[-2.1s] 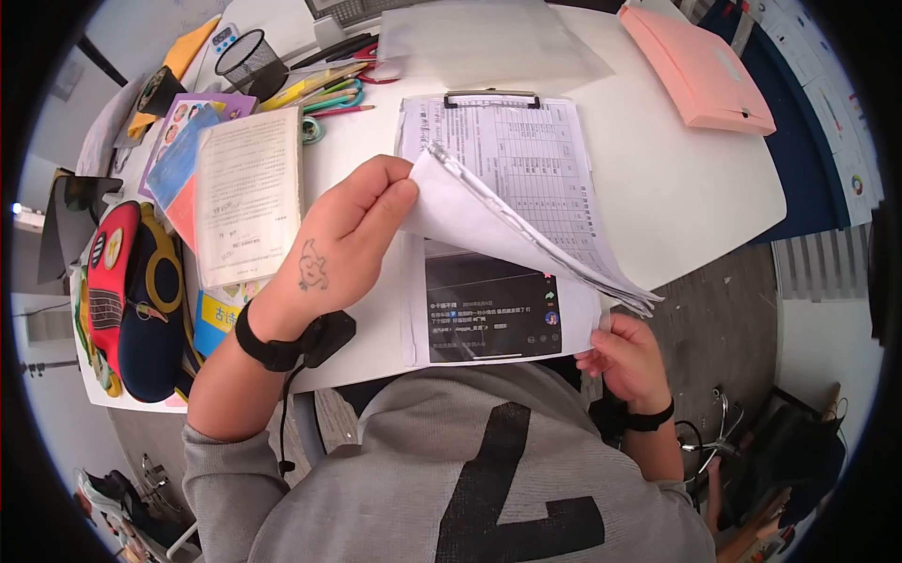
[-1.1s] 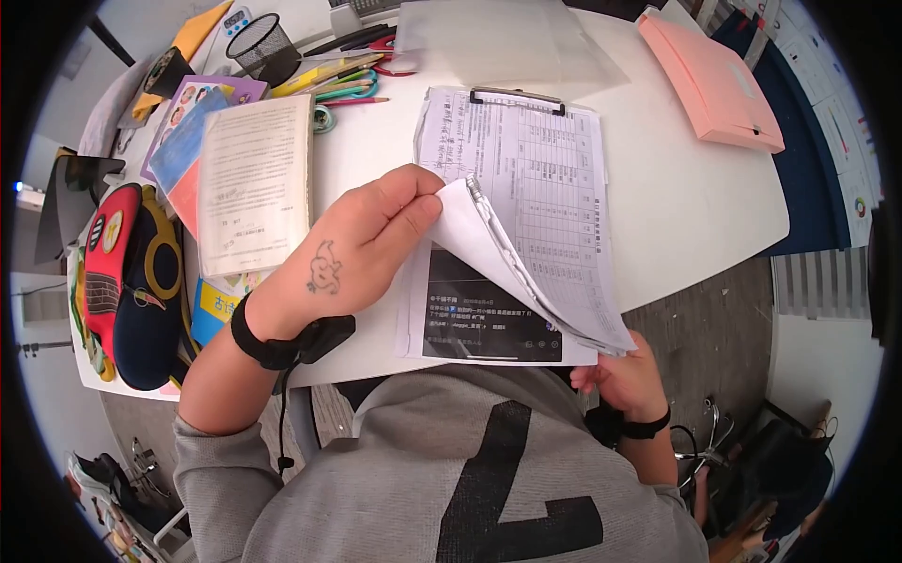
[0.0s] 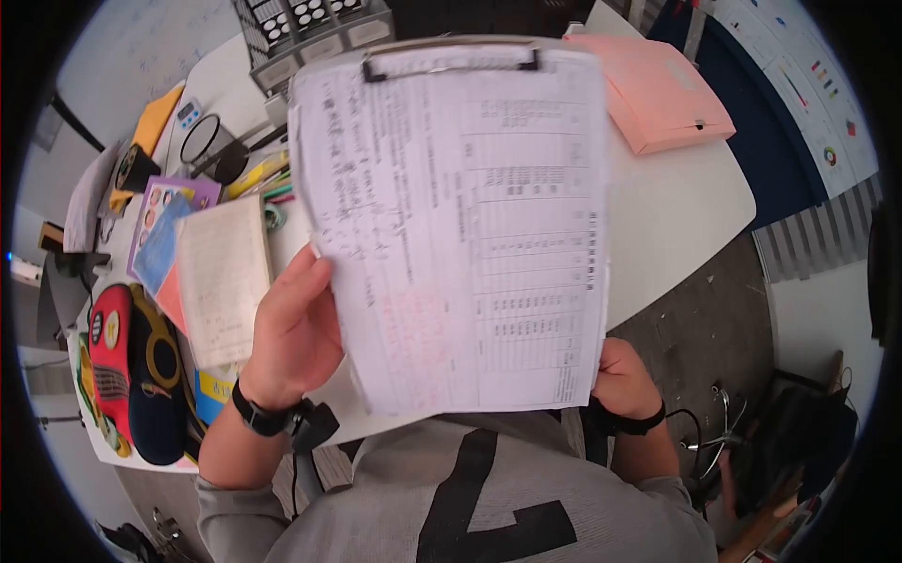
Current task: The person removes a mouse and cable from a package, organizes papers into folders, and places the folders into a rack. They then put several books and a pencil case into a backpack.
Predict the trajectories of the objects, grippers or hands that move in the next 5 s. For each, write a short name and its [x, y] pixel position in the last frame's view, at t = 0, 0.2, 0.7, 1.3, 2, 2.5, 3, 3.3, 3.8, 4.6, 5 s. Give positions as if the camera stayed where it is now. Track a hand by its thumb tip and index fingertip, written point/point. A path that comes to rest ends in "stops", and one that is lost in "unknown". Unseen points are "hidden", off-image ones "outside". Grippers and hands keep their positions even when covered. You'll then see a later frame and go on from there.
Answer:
clipboard with papers: [458, 232] [437, 224] [405, 211] [412, 265] [417, 285] [438, 397] stops
pink box file: [660, 93] [660, 93] [654, 87] [647, 185] [626, 285] [480, 186] [429, 268] [430, 297] [443, 310] [317, 317] [304, 283]
left hand: [322, 258]/[365, 226] [344, 247]/[371, 219] [338, 243]/[344, 215] [336, 271]/[349, 243] [324, 309]/[332, 270] [364, 393]/[277, 228] [331, 385]/[278, 297] [332, 401]/[291, 304] [311, 397]/[280, 301] [294, 423]/[260, 308] [223, 419]/[214, 335]
right hand: [571, 373]/[551, 353] [562, 353]/[540, 327] [644, 130]/[663, 90] [717, 214]/[712, 201] [721, 287]/[713, 267] [647, 242]/[637, 202] [561, 362]/[573, 242] [589, 317]/[607, 273] [581, 360]/[558, 356] [487, 392]/[467, 351] [698, 241]/[677, 209]

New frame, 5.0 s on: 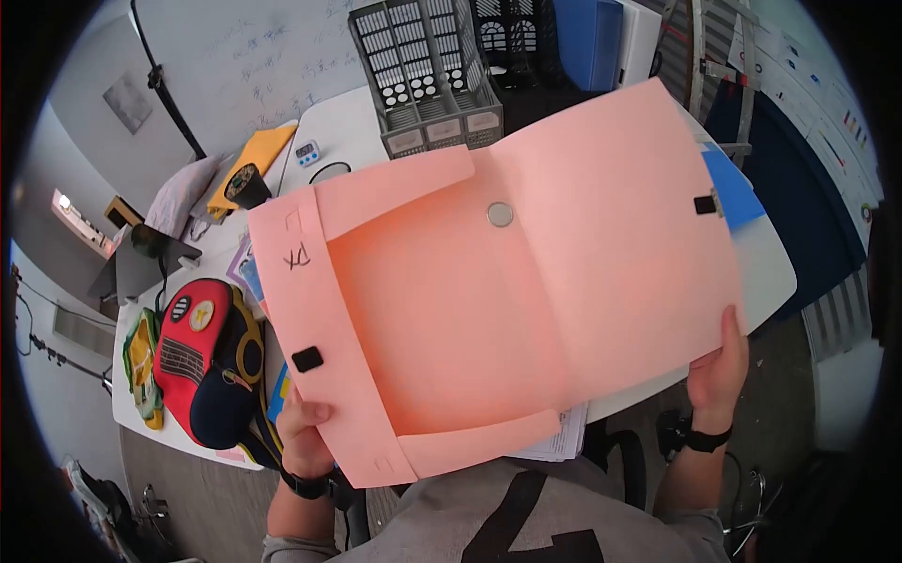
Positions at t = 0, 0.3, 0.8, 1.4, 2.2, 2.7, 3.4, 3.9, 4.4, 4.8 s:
clipboard with papers: [561, 439] [561, 439] [561, 439] [561, 439] [561, 439] [533, 373] [558, 356] [552, 367] [550, 362] [559, 372]
pink box file: [437, 317] [433, 317] [391, 251] [527, 344] [567, 210] [539, 203] [596, 139] [586, 162] [594, 148] [558, 170]
left hand: [330, 413]/[335, 345] [332, 418]/[336, 342] [371, 382]/[361, 306] [337, 353]/[379, 331] [421, 401]/[419, 377] [492, 403]/[435, 348] [484, 315]/[459, 263] [489, 295]/[467, 275] [456, 327]/[454, 312] [441, 355]/[427, 320]
right hand: [735, 307]/[721, 284] [695, 328]/[682, 306] [554, 395]/[534, 331] [654, 208]/[616, 219] [655, 244]/[638, 203] [627, 208]/[605, 180] [684, 187]/[654, 173] [675, 192]/[648, 170] [663, 189]/[643, 165] [636, 198]/[619, 175]

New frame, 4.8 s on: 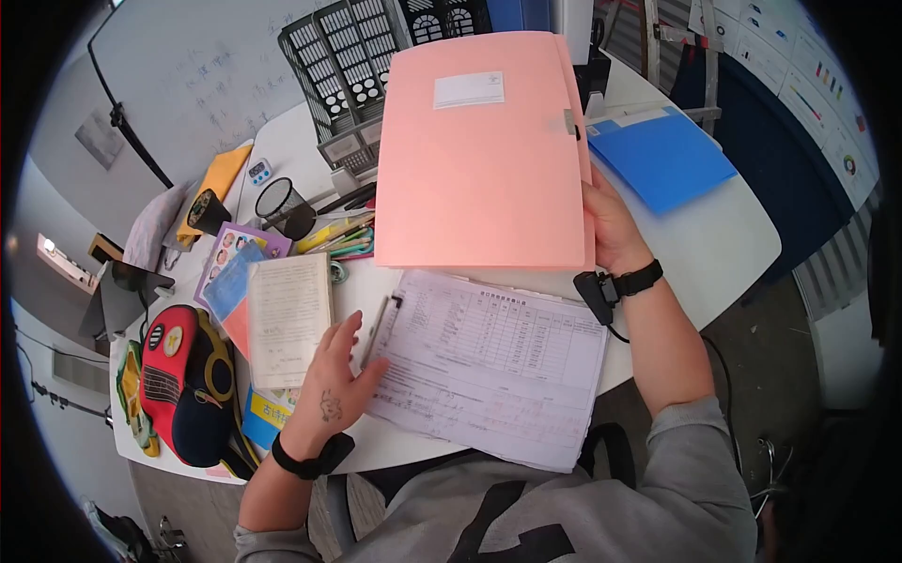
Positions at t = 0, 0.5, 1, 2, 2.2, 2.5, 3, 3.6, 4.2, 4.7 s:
clipboard with papers: [486, 366] [486, 366] [486, 366] [495, 372] [495, 376] [487, 392] [345, 414] [259, 204] [217, 219] [299, 236]
pink box file: [483, 155] [490, 161] [443, 185] [472, 191] [468, 185] [473, 179] [481, 166] [476, 171] [454, 176] [439, 184]
left hand: [381, 359]/[366, 325] [507, 322]/[521, 249] [254, 260]/[237, 236] [390, 373]/[366, 355] [391, 370]/[373, 359] [376, 415]/[363, 390] [224, 460]/[232, 421] [194, 300]/[208, 273] [134, 165]/[148, 167] [242, 137]/[246, 153]

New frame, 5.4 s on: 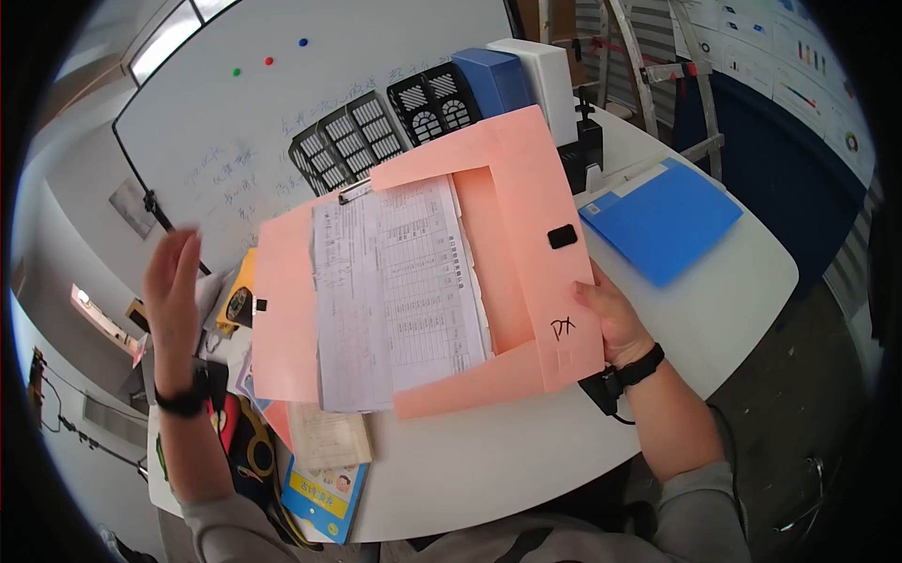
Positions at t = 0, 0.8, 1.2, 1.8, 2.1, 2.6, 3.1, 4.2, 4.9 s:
clipboard with papers: [399, 291] [398, 285] [442, 269] hidden hidden hidden hidden hidden hidden
pink box file: [472, 267] [451, 280] [447, 277] [448, 299] [453, 298] [444, 300] [420, 311] [457, 348] [498, 12]
left hand: [190, 245]/[197, 237] [247, 327]/[281, 298] [242, 324]/[266, 294] [442, 416]/[461, 362] [457, 423]/[477, 373] [419, 420]/[370, 356] [407, 424]/[385, 379] [426, 437]/[405, 389] [428, 440]/[436, 416]
right hand: [571, 286]/[556, 244] [569, 275]/[543, 271] [565, 276]/[535, 279] [520, 314]/[506, 283] [522, 315]/[509, 282] [543, 326]/[521, 280] [551, 329]/[519, 289] [533, 354]/[518, 309] [513, 78]/[539, 55]

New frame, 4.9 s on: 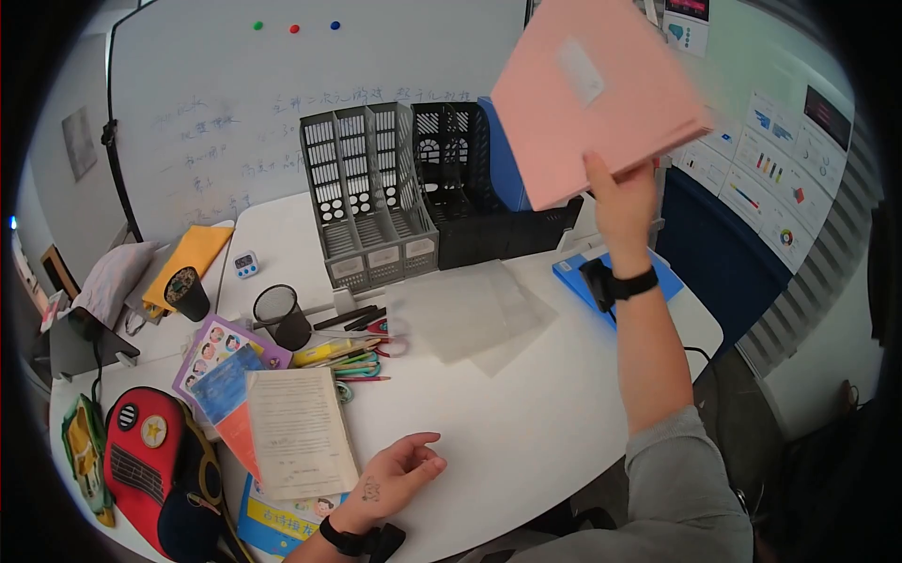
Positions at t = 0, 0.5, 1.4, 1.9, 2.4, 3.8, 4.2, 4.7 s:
pink box file: [592, 96] [510, 89] [484, 149] [483, 156] stops
bright blue clip folder: [599, 281] [599, 281] [599, 281] [599, 281] [599, 281] [599, 281] [616, 291] [650, 327]
dark blue box file: [500, 158] [500, 158] [500, 158] [521, 152] [523, 148] [526, 158] stops
left hand: [440, 463]/[437, 440] [454, 477]/[452, 457] [455, 483]/[454, 466] [453, 483]/[451, 466] [453, 480]/[451, 463] [452, 484]/[450, 466] [447, 483]/[446, 465] [444, 479]/[446, 461]
right hand: [592, 154]/[609, 143] [510, 122]/[534, 112] [478, 189]/[504, 182] [523, 175]/[556, 167] [519, 175]/[549, 166] [598, 188]/[609, 189] [642, 298]/[664, 302] [681, 349]/[698, 346]

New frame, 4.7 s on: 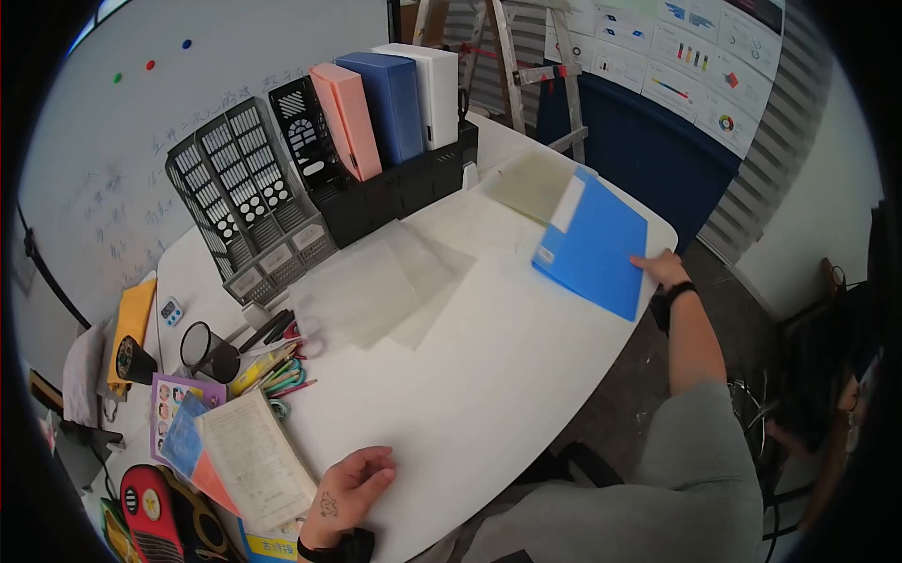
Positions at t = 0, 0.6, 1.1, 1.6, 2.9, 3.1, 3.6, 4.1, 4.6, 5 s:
bright blue clip folder: [592, 243] [618, 331] [442, 410] [373, 459] [406, 449] stops
stack of translucent plastic sleeves: [383, 286] [383, 286] [383, 286] [383, 286] [378, 287] [370, 284] [364, 278] [402, 232] [424, 258] [421, 267]
left hand: [392, 475]/[391, 454] [389, 471]/[388, 451] [474, 550]/[398, 462] [308, 559]/[300, 516] [363, 354]/[341, 312] [374, 350]/[354, 312] [372, 352]/[352, 310] [356, 291]/[333, 258] [388, 298]/[378, 266] [388, 295]/[376, 263]
right hand: [631, 261]/[652, 253] [675, 353]/[662, 340] [508, 412]/[483, 398] [460, 386]/[444, 399] [410, 235]/[438, 241] [392, 251]/[421, 252] [399, 260]/[394, 248] [464, 238]/[454, 202] [477, 262]/[463, 221] [476, 265]/[460, 227]

